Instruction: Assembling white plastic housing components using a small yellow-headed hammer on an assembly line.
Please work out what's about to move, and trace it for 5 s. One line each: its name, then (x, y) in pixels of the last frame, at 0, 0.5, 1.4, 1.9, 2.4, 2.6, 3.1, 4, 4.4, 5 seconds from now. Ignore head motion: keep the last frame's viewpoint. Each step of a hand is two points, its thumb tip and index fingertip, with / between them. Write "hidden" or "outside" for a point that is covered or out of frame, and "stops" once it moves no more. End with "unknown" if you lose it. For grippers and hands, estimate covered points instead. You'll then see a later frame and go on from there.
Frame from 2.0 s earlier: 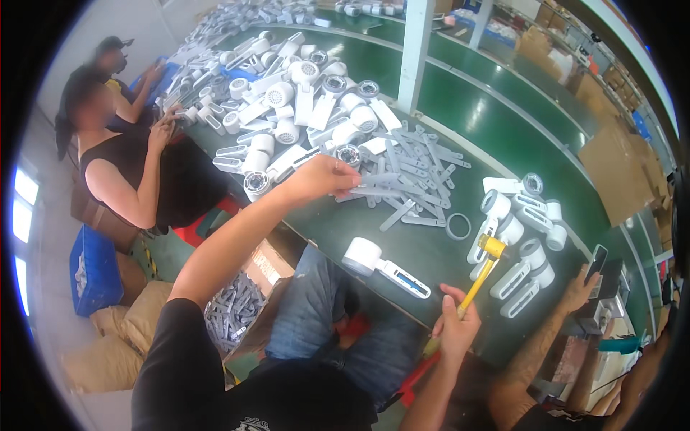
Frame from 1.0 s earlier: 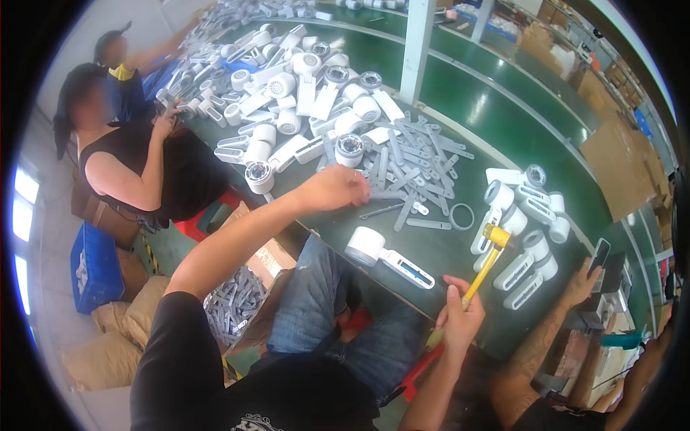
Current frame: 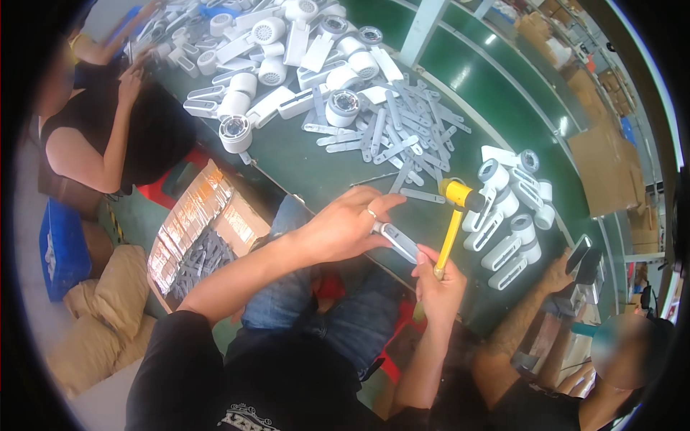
yellow hammer: (448, 242) (444, 240) (448, 295) (432, 302) (454, 305) (466, 316) (466, 305) (441, 279) (460, 297) (413, 272)
white plastic fan housing: (388, 233) (392, 234) (396, 239) (399, 241) (396, 251) (427, 261) (432, 247) (431, 243) stops
gray plastic cover strip: (401, 242) (407, 247) (411, 249) (413, 252) (416, 275) (400, 287) (417, 238) (419, 238) (418, 237) (414, 235)
left hand: (385, 241)/(403, 200) (385, 247)/(390, 233) (387, 247)/(407, 244) (389, 246)/(409, 244) (401, 265)/(410, 260) (408, 276)/(410, 274) (391, 245)/(413, 238) (397, 242)/(416, 234) (396, 245)/(419, 230) (394, 245)/(407, 190)
right hand: (420, 255)/(418, 248) (420, 252)/(419, 243) (441, 320)/(449, 295) (424, 330)/(439, 303) (441, 328)/(452, 306) (454, 336)/(464, 316) (443, 333)/(462, 307) (431, 314)/(456, 288) (433, 327)/(455, 299) (406, 306)/(425, 276)

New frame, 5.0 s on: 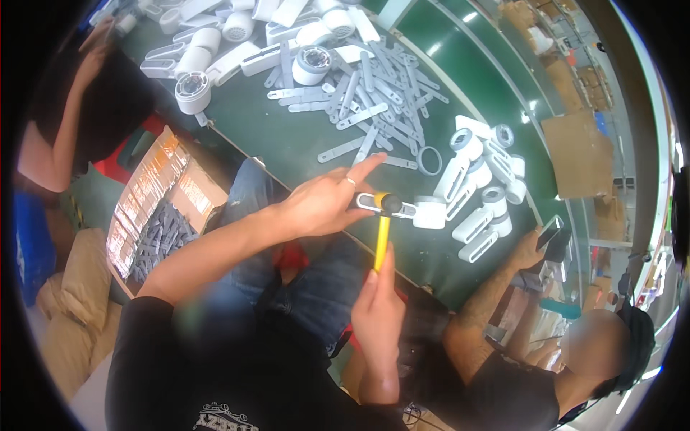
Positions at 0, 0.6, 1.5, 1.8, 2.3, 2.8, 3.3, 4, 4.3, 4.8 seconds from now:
yellow hammer: (382, 244) (437, 234) (459, 268) (449, 258) (449, 257) (449, 257) (439, 248) (417, 227) (422, 221) (423, 227)
white plastic fan housing: (405, 209) (160, 45) hidden hidden hidden hidden hidden hidden hidden hidden
white plastic fan housing: (458, 164) (458, 164) (458, 164) (450, 172) (384, 226) (370, 216) (370, 216) (370, 215) (375, 217) (374, 211)
gray plastic cover strip: (383, 205) (144, 69) hidden hidden hidden hidden hidden hidden hidden hidden
gray plastic cover strip: (395, 162) (395, 162) (395, 162) (395, 162) (395, 162) (389, 158) (396, 221) (383, 226) stops
left hand: (360, 215)/(376, 157) (139, 86)/(132, 71) (422, 173)/(443, 158) (447, 162)/(458, 168) (365, 223)/(392, 208) (388, 159)/(391, 151) (387, 225)/(392, 202) (363, 223)/(369, 208) (361, 225)/(367, 211) (357, 224)/(383, 223)
right hand: (375, 280)/(394, 248) (431, 243)/(440, 224) (439, 257)/(445, 244) (428, 250)/(432, 239) (432, 249)/(436, 239) (433, 246)/(434, 233) (407, 246)/(407, 233) (399, 233)/(399, 228) (398, 231)/(392, 226) (394, 231)/(386, 226)

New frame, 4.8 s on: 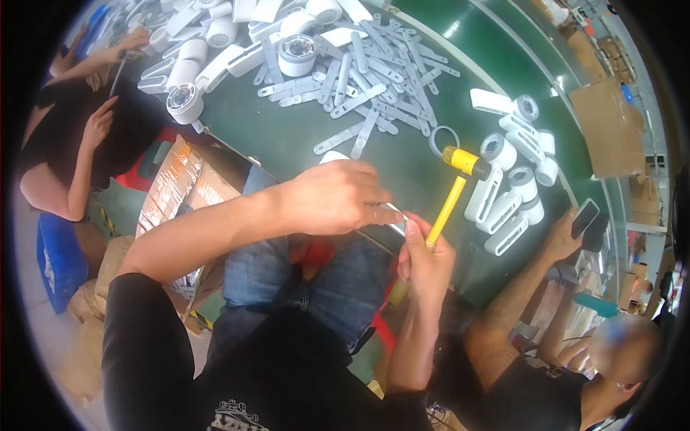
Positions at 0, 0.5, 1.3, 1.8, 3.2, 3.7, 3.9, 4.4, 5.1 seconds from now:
yellow hammer: (443, 218) (441, 255) (424, 273) (459, 286) (404, 243) (483, 254) (460, 228) (461, 223) (477, 261)
white plastic fan housing: (379, 203) (381, 208) (380, 209) (413, 212) (425, 204) (378, 202) (223, 130) hidden hidden
gray plastic cover strip: (395, 217) (398, 221) (400, 221) (386, 244) (404, 199) (373, 198) (208, 148) hidden hidden
left hand: (365, 217)/(394, 214) (366, 216)/(393, 214) (375, 216)/(394, 212) (400, 231)/(402, 226) (389, 210)/(396, 162) (351, 212)/(359, 192) (199, 176)/(187, 160) (147, 63)/(147, 65) (476, 157)/(510, 156)
right hand: (410, 223)/(402, 217) (429, 282)/(438, 253) (413, 303)/(431, 272) (442, 311)/(454, 286) (398, 283)/(421, 250) (469, 264)/(484, 242) (460, 237)/(470, 213) (456, 235)/(469, 215) (459, 252)/(460, 238)

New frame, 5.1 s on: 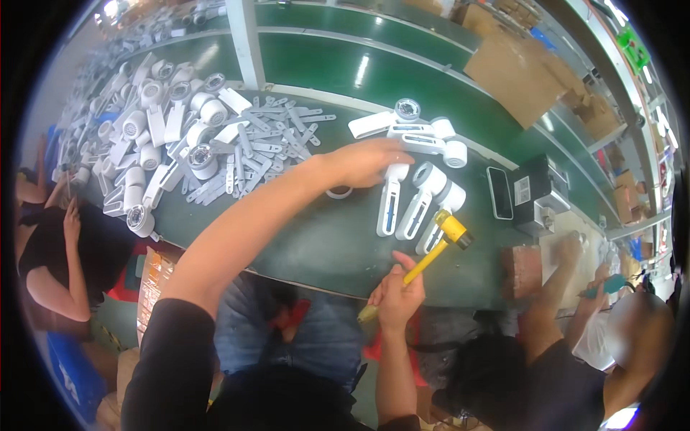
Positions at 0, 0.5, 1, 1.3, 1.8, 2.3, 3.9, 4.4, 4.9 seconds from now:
yellow hammer: (420, 267) (430, 271) (367, 242) (366, 247) (380, 253) (378, 256) (381, 249) (373, 251) (369, 246)
white plastic fan housing: (391, 195) (281, 249) (283, 248) (292, 251) (305, 253) (307, 254) (304, 250) (296, 251) (287, 249)
bunch of gray plastic strips: hidden hidden (221, 189) (215, 205) (192, 175) (206, 191) (112, 147) hidden hidden
left hand: (382, 179)/(411, 162) (266, 259)/(251, 219) (215, 201)/(211, 190) (220, 211)/(218, 203) (185, 171)/(188, 156) (213, 202)/(211, 198) (117, 153)/(124, 154) (122, 134)/(120, 122) (283, 207)/(270, 205)
right hand: (399, 267)/(397, 254) (406, 268)/(404, 254) (341, 261)/(351, 236) (338, 270)/(344, 253) (350, 269)/(355, 256) (349, 271)/(355, 258) (353, 268)/(358, 256) (344, 269)/(351, 259) (340, 265)/(345, 247)

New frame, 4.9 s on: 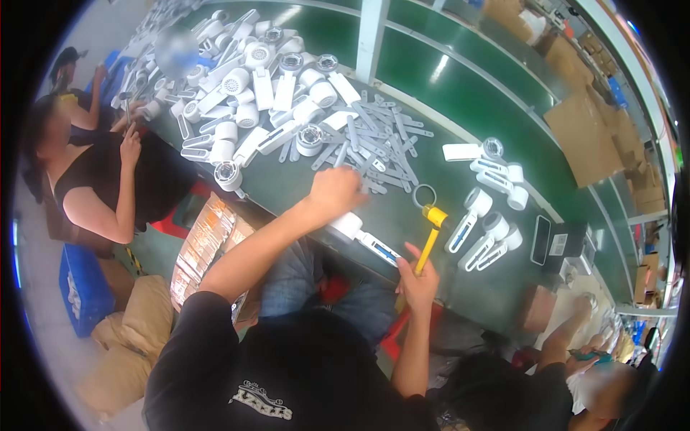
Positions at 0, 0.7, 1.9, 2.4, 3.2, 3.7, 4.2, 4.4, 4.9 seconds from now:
yellow hammer: (427, 251) (407, 255) hidden hidden (499, 297) (432, 226) (424, 230) (412, 233) (388, 228)
pair of gray plastic strips: hidden hidden (396, 176) (381, 177) (356, 190) (300, 185) (250, 181) (264, 180) (289, 203)
gray plastic cover strip: hidden hidden hidden (387, 180) (383, 199) (374, 219) (373, 217) (362, 212) (338, 204)
left hand: (364, 197)/(351, 191) (339, 198)/(334, 185) (386, 190)/(379, 183) (379, 187)/(371, 180) (373, 210)/(368, 208) (259, 175)/(271, 175) (247, 180)/(266, 168) (262, 189)/(277, 171) (271, 179)/(307, 187)
right hand: (399, 260)/(406, 246) (385, 266)/(389, 255) unknown

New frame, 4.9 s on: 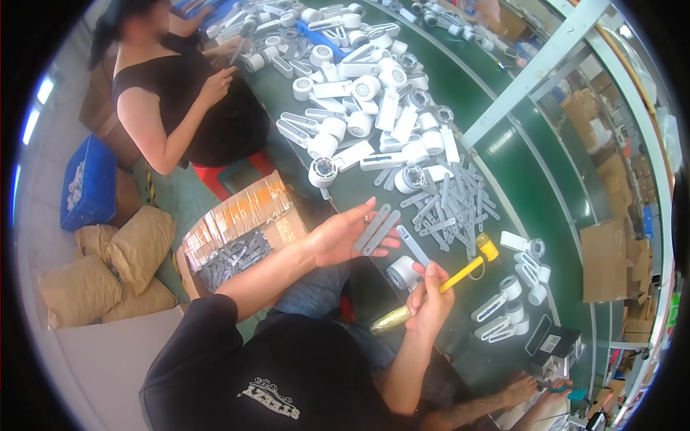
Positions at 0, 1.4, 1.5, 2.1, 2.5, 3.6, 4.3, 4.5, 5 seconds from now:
yellow hammer: (447, 284) (461, 339) (464, 345) (453, 323) (449, 320) (441, 351) (438, 354) (436, 353) (456, 370)
white plastic fan housing: (412, 284) (412, 284) (412, 284) (418, 287) (418, 292) (422, 290) (422, 289) (424, 292) (448, 308)
gray plastic cover strip: (414, 247) (444, 312) (450, 312) (425, 299) (424, 302) (430, 305) stops
left hand: (374, 201)/(397, 222) (305, 90)/(299, 84) (354, 160)/(357, 143) (414, 294)/(433, 275) (413, 295)/(421, 286) (413, 295)/(426, 299) (412, 295)/(426, 299) (417, 299)/(429, 299) (420, 304)/(437, 300)
right hand: (434, 267)/(428, 262) (449, 327)/(450, 321) (454, 330)/(456, 322) (436, 312)/(437, 305) (432, 311)/(434, 303) (432, 361)/(443, 345) (426, 365)/(438, 347) (426, 358)/(433, 342) (447, 377)/(462, 363)

